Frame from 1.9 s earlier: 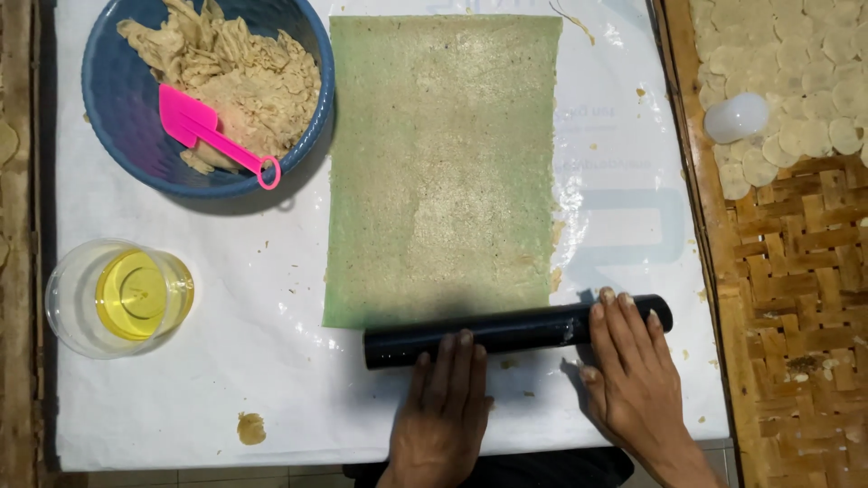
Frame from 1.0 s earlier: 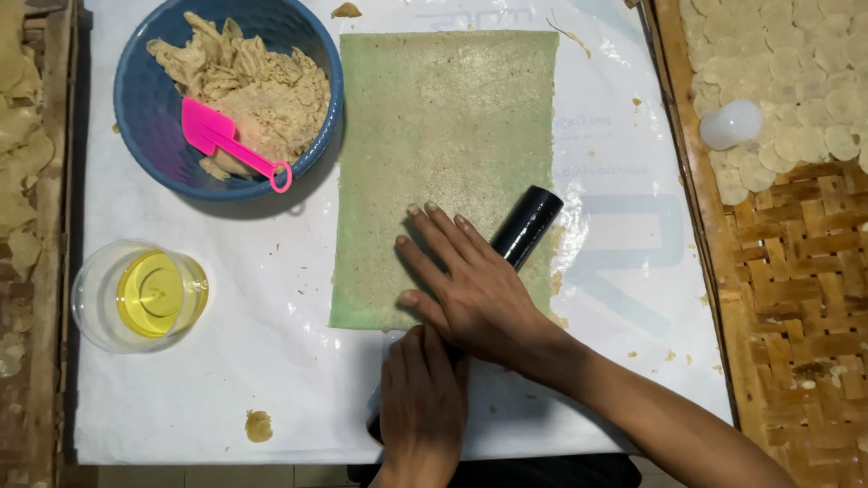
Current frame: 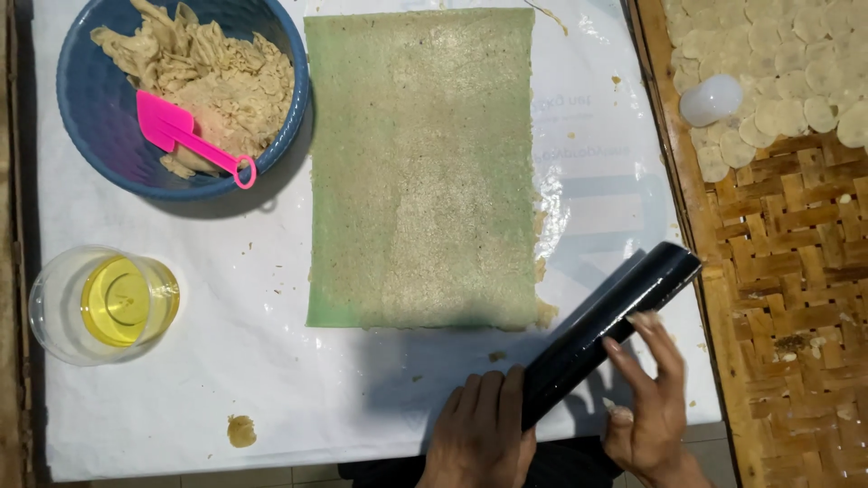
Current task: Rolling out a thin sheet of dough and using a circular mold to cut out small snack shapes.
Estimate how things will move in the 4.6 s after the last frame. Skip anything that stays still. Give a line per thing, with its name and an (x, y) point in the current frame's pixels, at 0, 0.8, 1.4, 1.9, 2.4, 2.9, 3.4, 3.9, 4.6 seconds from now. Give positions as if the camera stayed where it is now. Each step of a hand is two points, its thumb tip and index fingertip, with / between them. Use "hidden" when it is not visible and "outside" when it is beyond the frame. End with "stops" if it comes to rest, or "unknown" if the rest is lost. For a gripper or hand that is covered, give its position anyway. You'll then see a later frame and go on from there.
black rolling pin: (580, 352) (413, 289) (328, 303) (287, 321) (262, 319) (269, 312) (282, 308) (281, 309) (376, 330)
green sheet covered with thin dough: (422, 169) (422, 169) (422, 169) (422, 169) (422, 169) (422, 169) (422, 169) (422, 169) (439, 165)
small dough scrap: hidden hidden (558, 215) (544, 226) (550, 302) (541, 311) (533, 312) (526, 325) (473, 278)
left hand: (527, 419)/(520, 366) (444, 390)/(392, 347) (405, 403)/(347, 359) (382, 394)/(334, 366) (329, 377)/(298, 363) (338, 369)/(307, 369) (340, 369)/(309, 363) (343, 369)/(307, 363) (423, 401)/(398, 352)
right hand: (618, 404)/(605, 342) (545, 317)/(541, 264) (584, 273)/(567, 212) (576, 274)/(551, 222) (553, 323)/(553, 295) (548, 350)/(537, 309) (557, 355)/(510, 327) (539, 363)/(513, 333) (484, 295)/(469, 270)

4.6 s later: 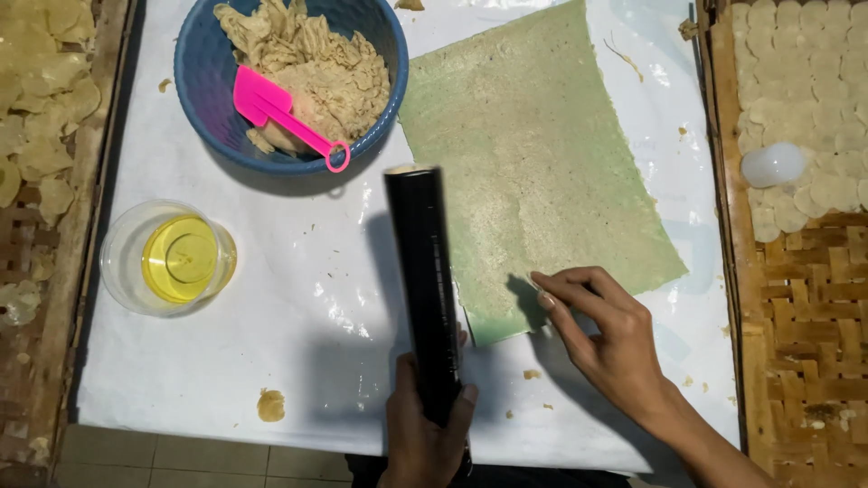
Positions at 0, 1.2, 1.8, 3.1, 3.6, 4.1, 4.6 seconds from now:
black rolling pin: (430, 320) (383, 309) (469, 284) (481, 282) (473, 227) (489, 243) (498, 293)
green sheet covered with thin dough: (534, 174) (509, 150) stops
small dough scrap: (537, 285) (475, 277) hidden hidden hidden hidden hidden
left hand: (467, 396)/(446, 345) (450, 485)/(420, 429) (456, 311)/(435, 266) (434, 325)/(444, 268) (427, 246)/(440, 204) (463, 259)/(434, 203) (448, 364)/(452, 310)
right hand: (545, 303)/(535, 276) (517, 338)/(505, 320) (499, 260)/(502, 212) (500, 349)/(515, 244) (491, 264)/(515, 169) (519, 217)/(533, 158) (542, 324)/(547, 267)

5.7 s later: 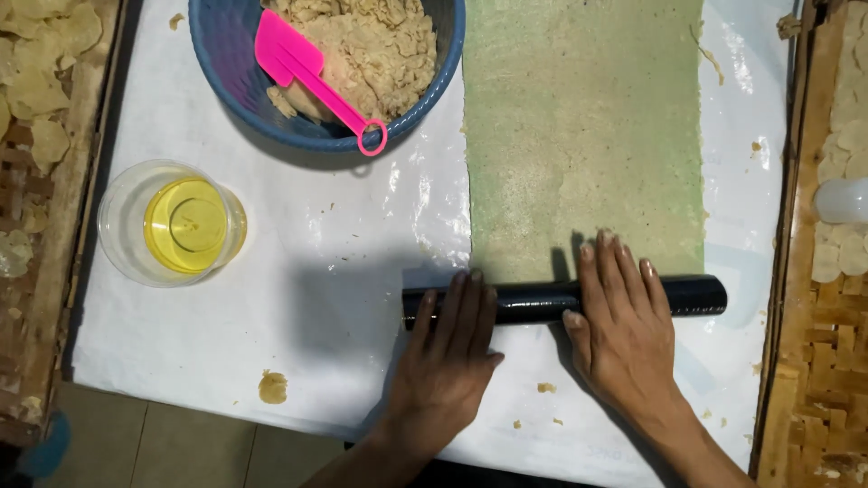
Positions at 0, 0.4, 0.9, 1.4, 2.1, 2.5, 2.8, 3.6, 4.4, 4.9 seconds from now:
black rolling pin: (564, 301) (567, 350) (558, 359) (553, 354) (553, 355) (564, 347) (567, 349) (572, 294) (545, 252) (529, 202)
pinch of dough: hidden hidden hidden hidden (399, 116) (477, 253) (484, 264) (494, 264) hidden hidden
left hand: (501, 352)/(487, 288) (489, 398)/(474, 360) (481, 391)/(473, 354) (481, 392)/(475, 354) (479, 392)/(472, 350) (479, 382)/(468, 346) (483, 385)/(471, 346) (475, 320)/(475, 275) (481, 281)/(450, 214) (492, 192)/(453, 133)
right hand: (571, 307)/(591, 246) (593, 395)/(593, 344) (439, 149)/(430, 113) (407, 85)/(418, 86) (406, 119)/(400, 108) (491, 268)/(485, 245) (491, 270)/(498, 257) (540, 274)/(545, 246) (522, 231)/(540, 161) (534, 98)/(551, 54)

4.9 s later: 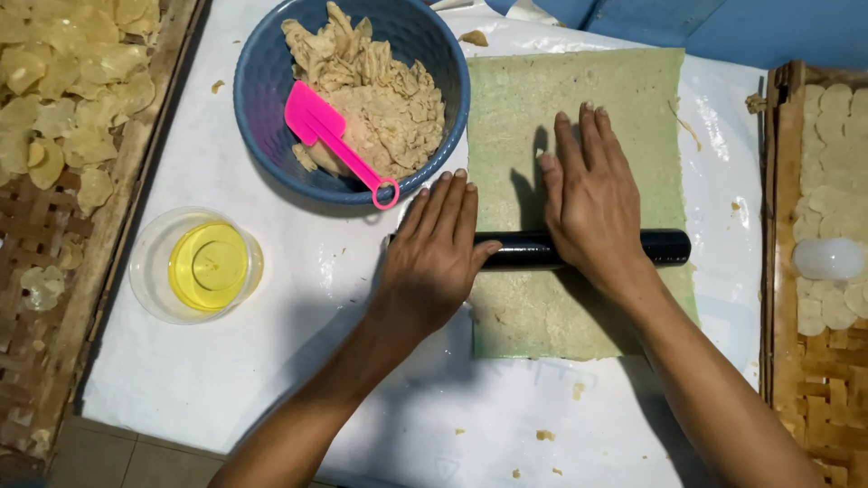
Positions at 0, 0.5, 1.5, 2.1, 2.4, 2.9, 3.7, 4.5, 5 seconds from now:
black rolling pin: (538, 251) (548, 278) (550, 290) (548, 306) (554, 332) (561, 384) (562, 414) stops
flat dough trimming: hidden hidden hidden hidden hidden (503, 366) (501, 366) (541, 360) (508, 333)
left hand: (504, 240)/(468, 184) (504, 304)/(475, 241) (504, 330)/(479, 269) (504, 313)/(470, 250) (497, 376)/(477, 316) (487, 454)/(469, 412) (483, 444)/(457, 401) stops
right hand: (545, 156)/(560, 117) (534, 231)/(549, 179) (542, 279)/(559, 217) (539, 278)/(558, 219) (560, 334)/(577, 276) (592, 445)/(591, 390) (561, 371)/(532, 346) (563, 368)/(553, 355) (521, 339)/(512, 324)

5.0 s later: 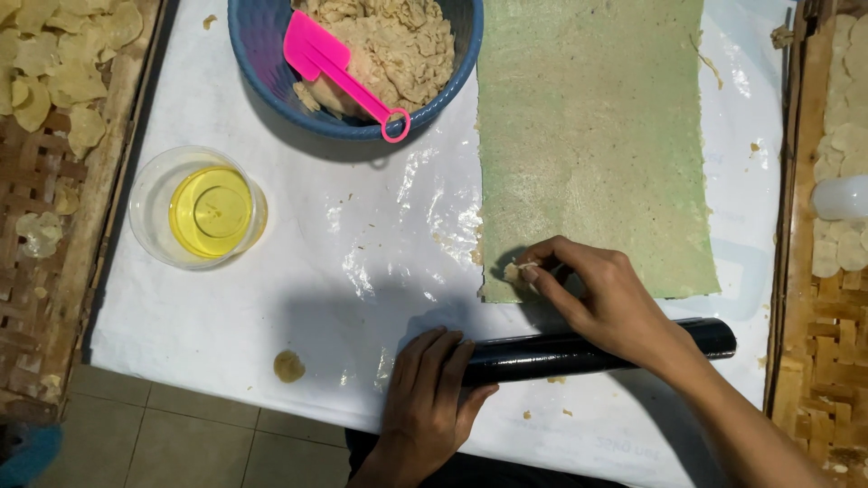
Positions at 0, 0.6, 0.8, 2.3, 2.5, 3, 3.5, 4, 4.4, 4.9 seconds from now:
black rolling pin: (572, 354) (572, 356) (571, 355) (568, 350) (570, 346) (578, 348) (568, 356) (576, 367) (571, 364) (580, 376)
flat dough trimming: (519, 272) (482, 228) (453, 163) hidden hidden hidden hidden hidden hidden hidden
small dough scrap: hidden hidden hidden (472, 222) (465, 231) (472, 307) (641, 299) (615, 315) (586, 297) (646, 312)
left hand: (495, 388)/(470, 344) (496, 388)/(471, 344) (497, 386)/(469, 344) (498, 383)/(473, 342) (498, 382)/(473, 342) (490, 388)/(474, 342) (500, 390)/(479, 356) (493, 401)/(486, 377) stops
right hand: (532, 279)/(523, 265) (499, 215)/(486, 210) (474, 163)/(465, 151) (461, 270)/(478, 209) (485, 265)/(476, 220) (470, 341)/(479, 291) (626, 312)/(640, 303) (627, 338)/(621, 302) (613, 312)/(593, 302) (662, 317)/(645, 305)

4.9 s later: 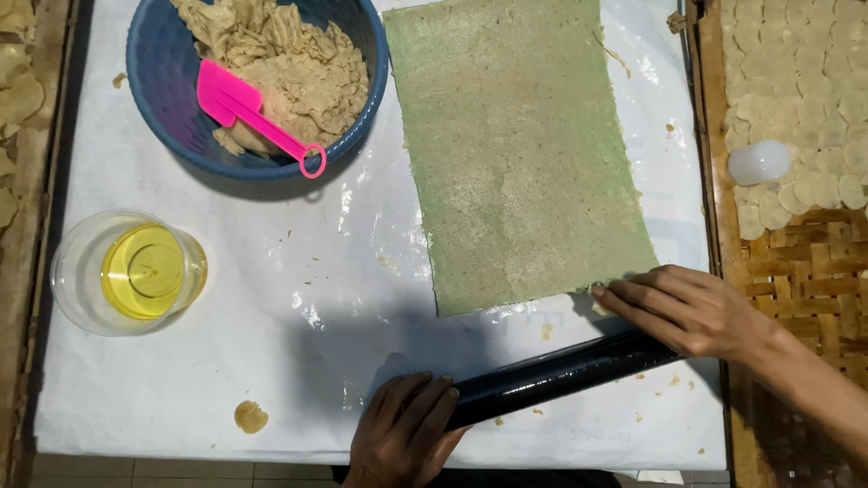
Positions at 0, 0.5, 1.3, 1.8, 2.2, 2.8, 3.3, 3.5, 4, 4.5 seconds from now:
black rolling pin: (545, 378) (554, 379) (551, 382) (548, 381) (549, 378) (533, 394) (467, 415) (399, 378) (282, 313) (238, 228)
small dough scrap: (601, 304) (623, 295) (648, 294) (651, 199) (645, 164) (418, 57) hidden hidden hidden hidden
left hand: (468, 418)/(454, 391) (470, 418)/(453, 390) (471, 414)/(453, 387) (474, 415)/(454, 385) (472, 414)/(454, 382) (473, 418)/(453, 386) (369, 433)/(362, 423) unknown
right hand: (617, 306)/(598, 297) (636, 293)/(628, 283) (658, 288)/(653, 276) (665, 216)/(657, 190) (656, 179)/(653, 157) (408, 66)/(411, 51) (318, 80)/(314, 68) (327, 61)/(331, 58) (334, 63)/(324, 54) (347, 72)/(326, 58)

